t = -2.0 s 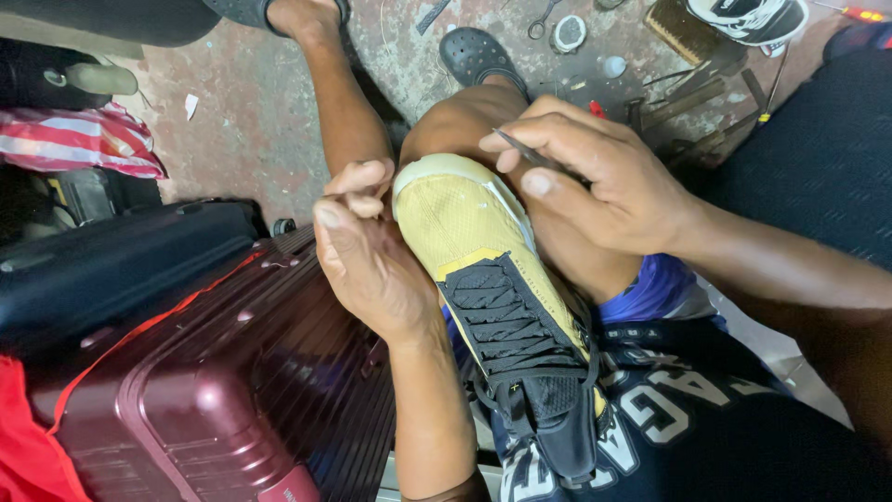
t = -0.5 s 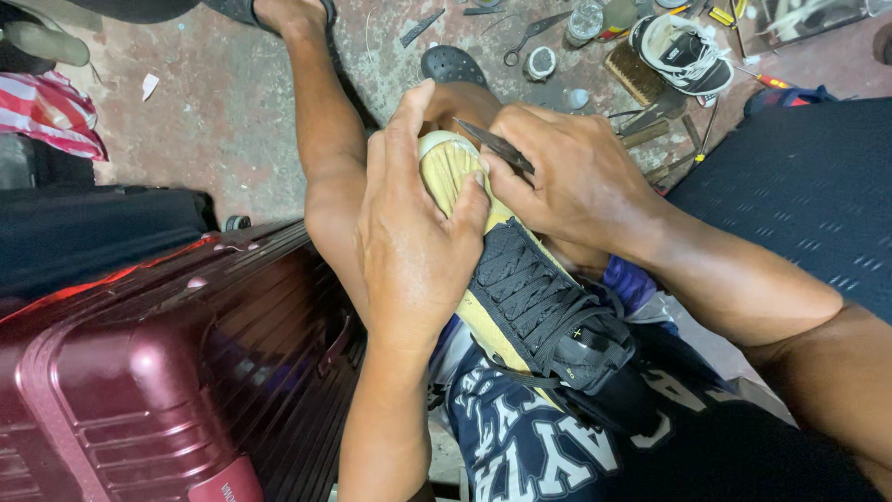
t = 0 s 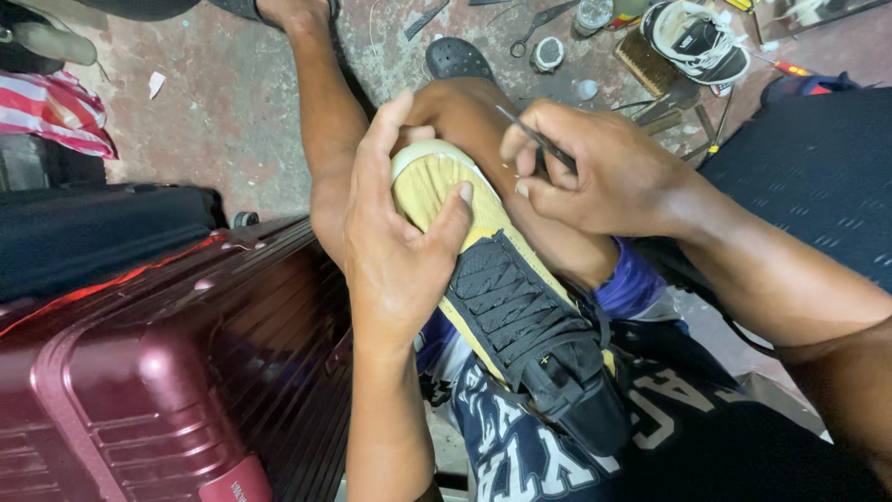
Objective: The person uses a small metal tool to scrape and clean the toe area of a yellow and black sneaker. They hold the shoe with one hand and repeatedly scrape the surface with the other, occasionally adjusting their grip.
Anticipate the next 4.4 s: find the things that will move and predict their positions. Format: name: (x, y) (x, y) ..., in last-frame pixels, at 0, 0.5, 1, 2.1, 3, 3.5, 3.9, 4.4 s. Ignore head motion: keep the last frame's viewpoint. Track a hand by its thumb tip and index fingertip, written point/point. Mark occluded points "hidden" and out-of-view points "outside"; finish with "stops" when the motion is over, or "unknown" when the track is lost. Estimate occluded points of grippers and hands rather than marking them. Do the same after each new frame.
yellow and black sneaker: (499, 296) (519, 282) (531, 282) (522, 292) (523, 293) (530, 287) (545, 279) (543, 278)
metal scissor blade with loop handle: (555, 151) (529, 157) (519, 174) (510, 193) (515, 189) (519, 193) (568, 206) (567, 226)
left hand: (462, 191)/(399, 108) (469, 183)/(411, 90) (477, 176)/(421, 87) (477, 191)/(421, 112) (478, 187)/(425, 110) (482, 187)/(430, 112) (498, 175)/(459, 113) (494, 177)/(467, 112)
right hand: (527, 189)/(523, 158) (540, 179)/(513, 129) (525, 202)/(496, 147) (520, 209)/(496, 172) (512, 200)/(494, 155) (513, 201)/(491, 163) (539, 188)/(505, 153) (528, 188)/(497, 166)

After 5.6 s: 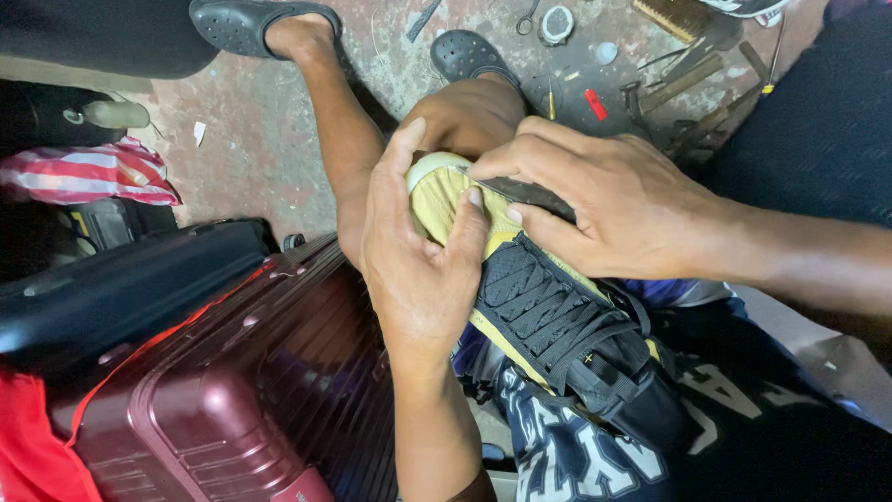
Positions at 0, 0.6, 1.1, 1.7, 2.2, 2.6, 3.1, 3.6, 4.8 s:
yellow and black sneaker: (530, 293) (531, 291) (523, 296) (525, 291) (528, 292) (530, 290) (529, 301) (531, 307) (510, 311)
metal scissor blade with loop handle: (546, 201) (546, 210) (540, 197) (556, 199) (540, 191) (526, 191) (509, 177) (532, 164) (550, 128)
left hand: (471, 189)/(414, 131) (471, 192)/(417, 132) (462, 186)/(406, 125) (466, 196)/(417, 125) (476, 190)/(418, 126) (474, 189)/(420, 123) (477, 196)/(424, 120) (478, 199)/(434, 124) (466, 197)/(414, 124)
right hand: (524, 220)/(483, 169) (537, 234)/(490, 171) (520, 220)/(494, 158) (549, 240)/(522, 188) (548, 222)/(508, 174) (556, 226)/(545, 181) (550, 190)/(530, 157) (543, 174)/(515, 154) (554, 142)/(511, 141)

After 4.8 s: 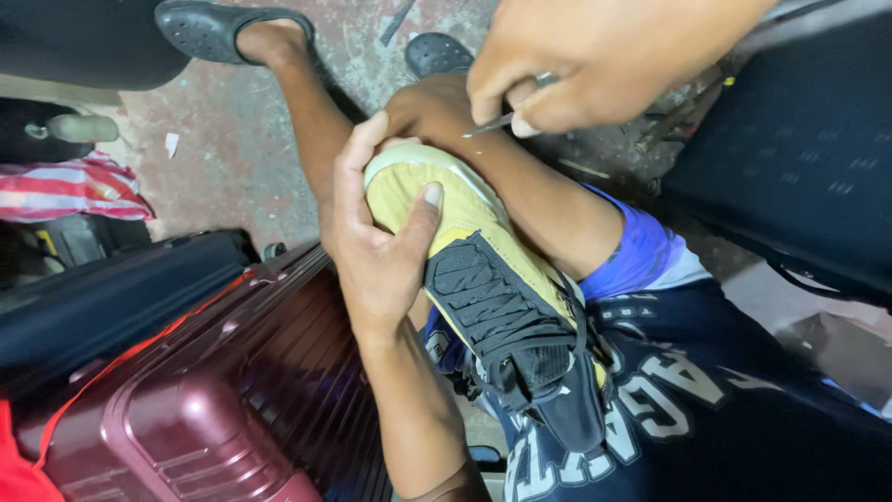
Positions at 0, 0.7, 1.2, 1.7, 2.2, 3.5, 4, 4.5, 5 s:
yellow and black sneaker: (485, 296) (497, 280) (482, 280) (480, 281) (472, 305) (504, 329) (456, 340) (486, 363) (497, 362)
metal scissor blade with loop handle: (513, 117) (572, 122) (539, 69) (456, 104) (494, 142) (526, 154) (472, 133) (495, 151) (483, 195)
left hand: (434, 186)/(378, 115) (423, 163)/(410, 150) (358, 199)/(355, 206) (320, 214)/(334, 182) (356, 225)/(347, 177) (467, 246)/(447, 175) (401, 232)/(406, 208) (427, 265)/(405, 217) (447, 268)/(424, 216)
right hand: (517, 129)/(477, 133) (498, 132)/(446, 148) (466, 52)/(421, 60) (436, 132)/(392, 97) (453, 183)/(401, 128) (496, 213)/(453, 154) (481, 158)/(433, 133) (505, 183)/(474, 145) (524, 197)/(526, 163)

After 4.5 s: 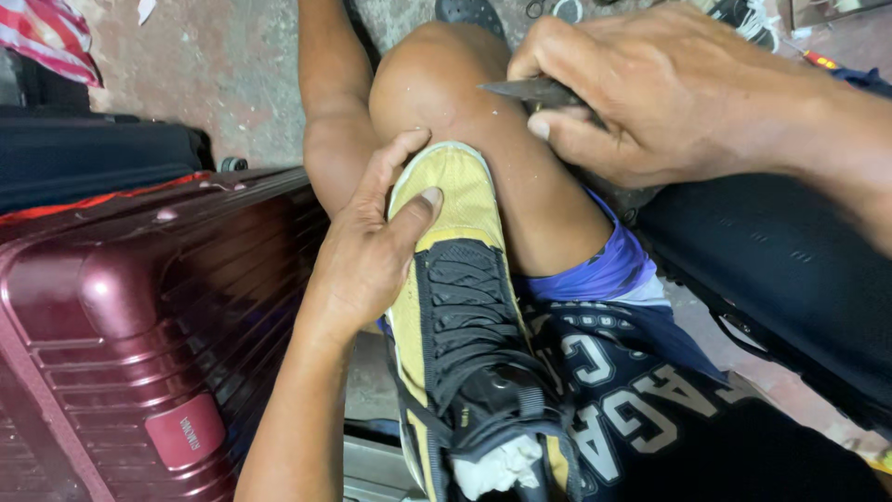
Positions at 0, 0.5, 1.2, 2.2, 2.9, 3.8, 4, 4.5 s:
yellow and black sneaker: (460, 318) (474, 319) (481, 311) (497, 324) (501, 327) (499, 330) (492, 340) (489, 322)
metal scissor blade with loop handle: (551, 92) (512, 143) (525, 141) (535, 149) (532, 150) (733, 157) hidden hidden
left hand: (433, 197)/(422, 143) (453, 206)/(443, 148) (452, 199)/(442, 133) (475, 194)/(431, 122) (480, 192)/(428, 121) (479, 200)/(434, 116) (484, 202)/(434, 119) (484, 185)/(448, 125)
right hand: (549, 129)/(530, 80) (553, 158)/(569, 122) (570, 169)/(519, 133) (557, 190)/(519, 145) (558, 191)/(531, 146) (571, 181)/(535, 151) (526, 181)/(495, 149) (424, 201)/(403, 176)

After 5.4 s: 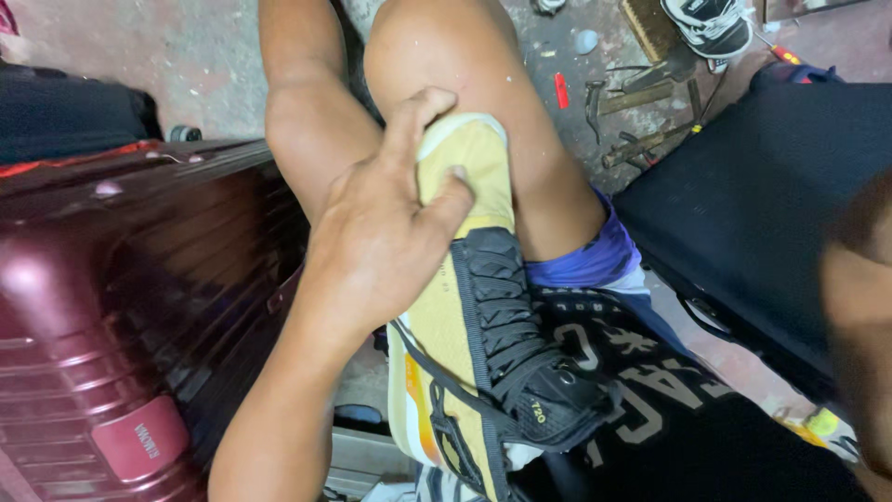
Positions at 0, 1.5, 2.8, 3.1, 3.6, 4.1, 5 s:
yellow and black sneaker: (474, 307) (518, 224) (526, 221) (522, 220) (525, 220) (520, 224) (513, 223)
metal scissor blade with loop handle: hidden (501, 43) (512, 42) (526, 43) (520, 51) (533, 63) (514, 68)
left hand: (454, 180)/(433, 96) (467, 90)/outside (480, 83)/outside (474, 84)/outside (479, 86)/outside (479, 93)/outside (469, 95)/outside
right hand: (475, 90)/(462, 68) (566, 119)/(519, 37) (565, 117)/(529, 48) (587, 130)/(534, 50) (567, 107)/(524, 40) (575, 103)/(530, 43) (574, 127)/(539, 59)

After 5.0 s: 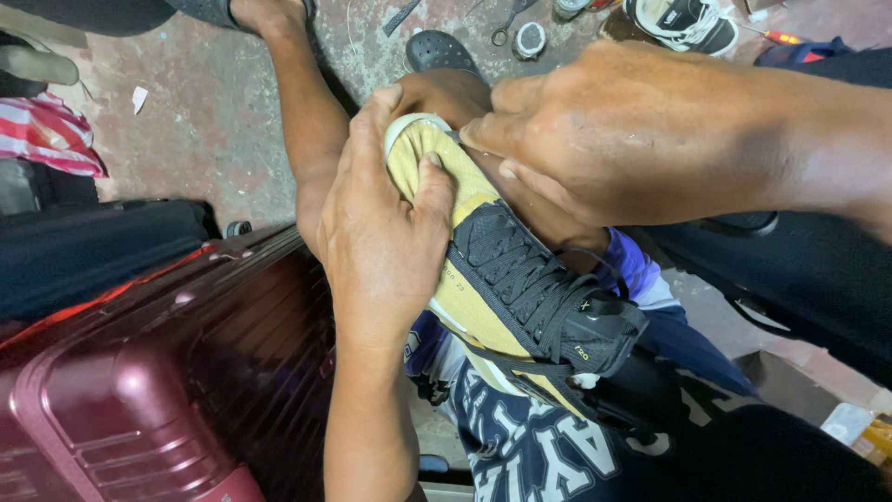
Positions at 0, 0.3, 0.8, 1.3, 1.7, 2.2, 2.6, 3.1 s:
yellow and black sneaker: (495, 272) (495, 271) (505, 277) (496, 302) (496, 302) (496, 303) (498, 281) (503, 286)
metal scissor blade with loop handle: (467, 142) (469, 141) (486, 154) (531, 96) (553, 135) (502, 162) (500, 114) (495, 147)
left hand: (434, 171)/(376, 93) (437, 168)/(377, 87) (435, 172)/(389, 89) (437, 183)/(396, 106) (438, 190)/(418, 116) (436, 189)/(408, 112) (433, 178)/(397, 105) (435, 155)/(422, 146)
right hand: (530, 180)/(488, 129) (517, 182)/(491, 133) (530, 196)/(502, 137) (473, 142)/outside (519, 163)/(468, 77) (534, 174)/(497, 133) (513, 123)/(493, 125) (476, 166)/(477, 135)

